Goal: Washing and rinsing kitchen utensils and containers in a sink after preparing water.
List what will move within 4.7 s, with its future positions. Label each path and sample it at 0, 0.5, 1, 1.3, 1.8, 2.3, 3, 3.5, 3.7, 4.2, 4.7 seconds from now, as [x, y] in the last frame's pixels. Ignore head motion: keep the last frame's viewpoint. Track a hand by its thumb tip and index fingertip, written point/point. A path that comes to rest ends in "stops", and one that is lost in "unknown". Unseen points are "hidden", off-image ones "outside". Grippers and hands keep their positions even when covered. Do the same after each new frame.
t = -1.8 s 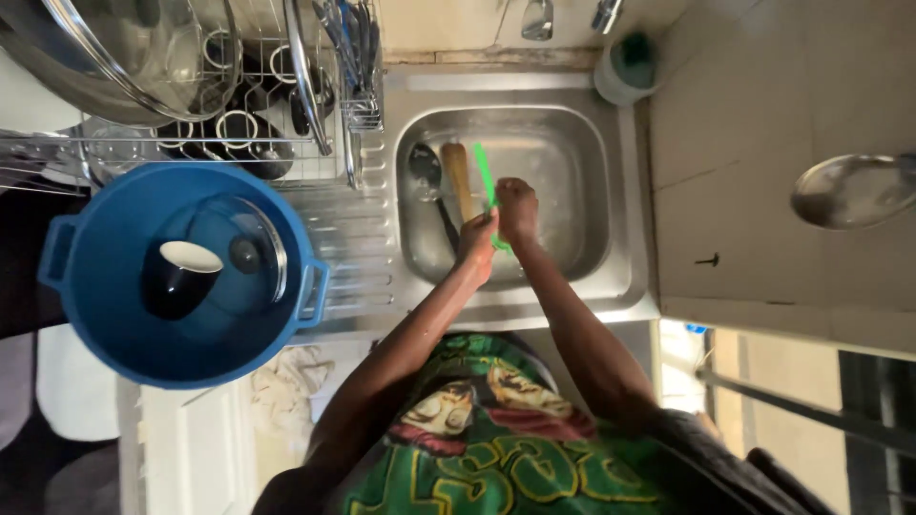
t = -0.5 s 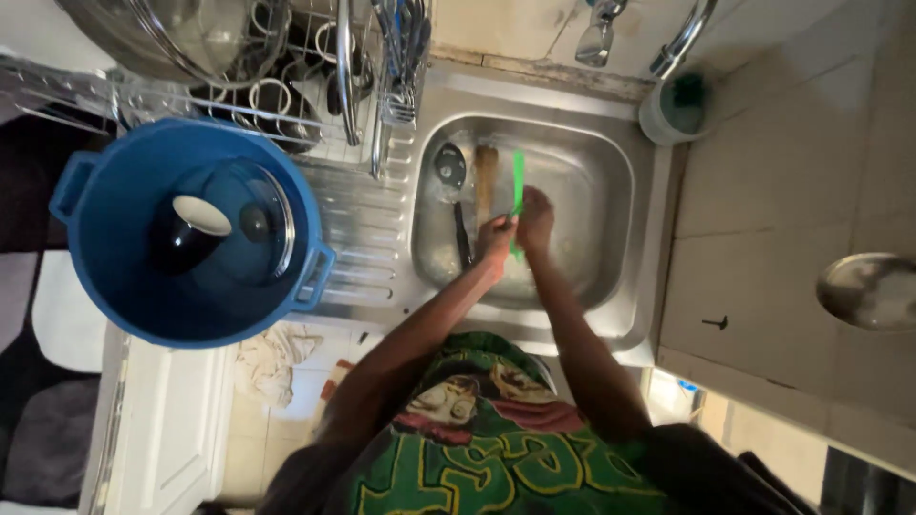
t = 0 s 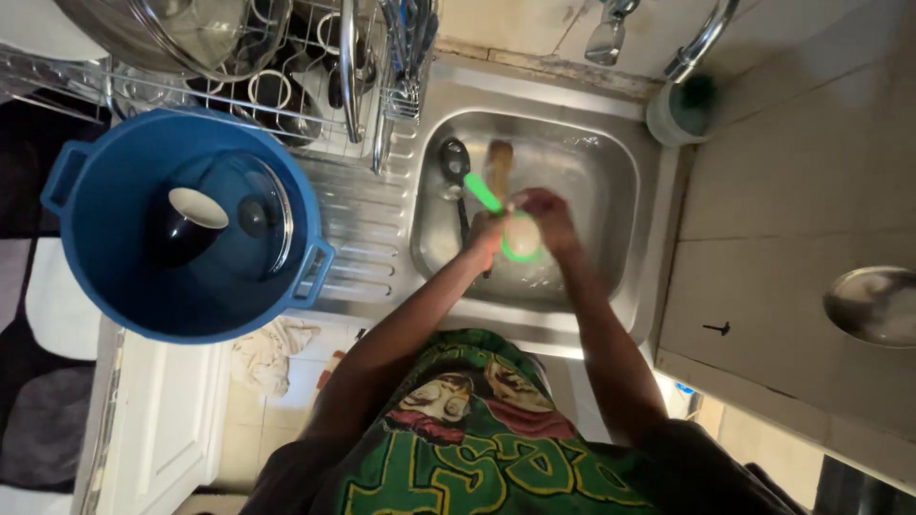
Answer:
green plastic strainer: [507, 220] [469, 210] [500, 216] [506, 221] [467, 212] [489, 217] [481, 202] [473, 204] [479, 213] [501, 216] [489, 209]
red scrubbing pad: [532, 202] [486, 209] [522, 193] [538, 185] [586, 214] hidden hidden [574, 230] [518, 213] [539, 193] [558, 174]
left hand: [513, 202]/[513, 219] [498, 204]/[491, 205] [516, 206]/[514, 204] [510, 209]/[510, 207] [470, 198]/[473, 205] [507, 200]/[506, 207] [507, 208]/[507, 217] [479, 193]/[486, 201] [489, 202]/[491, 205] [515, 218]/[510, 224] [484, 190]/[497, 201]
right hand: [535, 198]/[528, 189] [499, 205]/[490, 214] [521, 180]/[519, 174] [543, 188]/[544, 181] [576, 202]/[581, 197] [523, 185]/[510, 181] [512, 191]/[507, 185] [573, 220]/[571, 217] [530, 208]/[535, 201] [518, 210]/[510, 200] [573, 173]/[563, 162]

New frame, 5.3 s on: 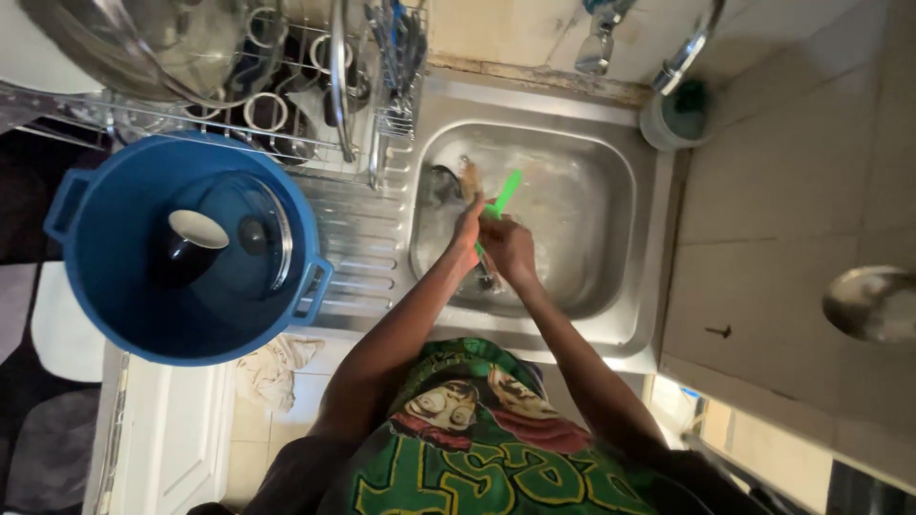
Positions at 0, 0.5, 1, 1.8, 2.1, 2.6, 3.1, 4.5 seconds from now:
green plastic strainer: [495, 212] [505, 209] [476, 218] [487, 214] [496, 223] [500, 224] [480, 213] [454, 217]
red scrubbing pad: hidden hidden [593, 232] [594, 228] [501, 233] [507, 219] [513, 204] [512, 209]
left hand: [487, 192]/[498, 201] [506, 174]/[515, 197] [473, 197]/[484, 207] [484, 202]/[500, 212] [492, 199]/[500, 208] [497, 196]/[494, 203] [470, 192]/[483, 204] [478, 206]/[472, 201]
right hand: [478, 237]/[476, 225] [487, 228]/[491, 225] [578, 229]/[579, 224] [580, 224]/[577, 224] [506, 234]/[507, 221] [496, 239]/[491, 234] [524, 195]/[517, 202] [488, 186]/[504, 207]

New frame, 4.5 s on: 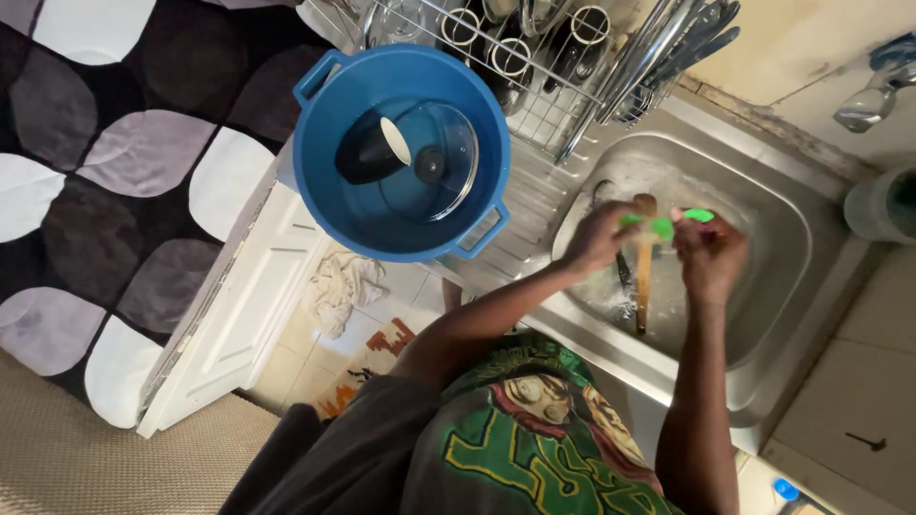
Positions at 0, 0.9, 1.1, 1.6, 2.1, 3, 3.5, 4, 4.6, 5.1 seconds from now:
green plastic strainer: [668, 222] [445, 181] stops
black serving spoon: [617, 252] [590, 239] [589, 223] [607, 212] [595, 218] [596, 222] [601, 247] [631, 260] [617, 255] [644, 264]
wooden cooking spoon: [644, 262] [644, 262] [633, 227] [866, 196] stops
red scrubbing pad: [690, 237] hidden hidden [644, 248] hidden hidden [719, 275] [674, 246] [729, 264] [681, 244]
left hand: [643, 223]/[633, 217] [597, 251]/[584, 257] [596, 245]/[581, 252] [588, 235]/[580, 235] [581, 238]/[575, 236] [581, 243]/[576, 241] [590, 259]/[591, 263] [622, 265]/[617, 273] [606, 265]/[602, 269] [631, 269]/[628, 270]
right hand: [674, 208]/[682, 233] [652, 273]/[657, 273] [608, 274]/[611, 264] [643, 243]/[639, 239] [653, 255]/[659, 252] [635, 277]/[634, 258] [701, 265]/[701, 257] [654, 241]/[651, 237] [708, 250]/[715, 248] [676, 238]/[689, 230]

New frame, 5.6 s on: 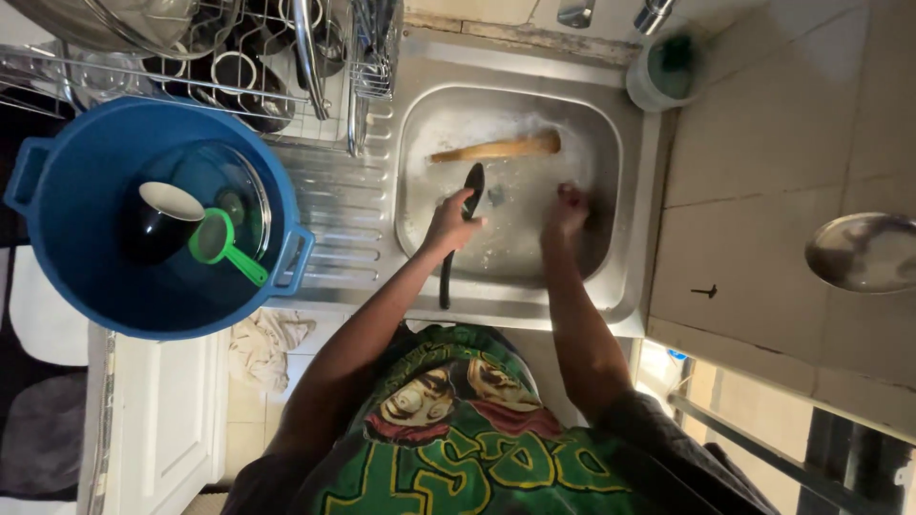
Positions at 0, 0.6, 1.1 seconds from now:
black serving spoon: [459, 229] [473, 237] [466, 207]
red scrubbing pad: [570, 197] [540, 204] [511, 210]
left hand: [485, 220]/[474, 194] [506, 223]/[511, 207] [481, 203]/[472, 197]
right hand: [565, 182]/[566, 182] [508, 177]/[505, 161] [526, 186]/[505, 193]

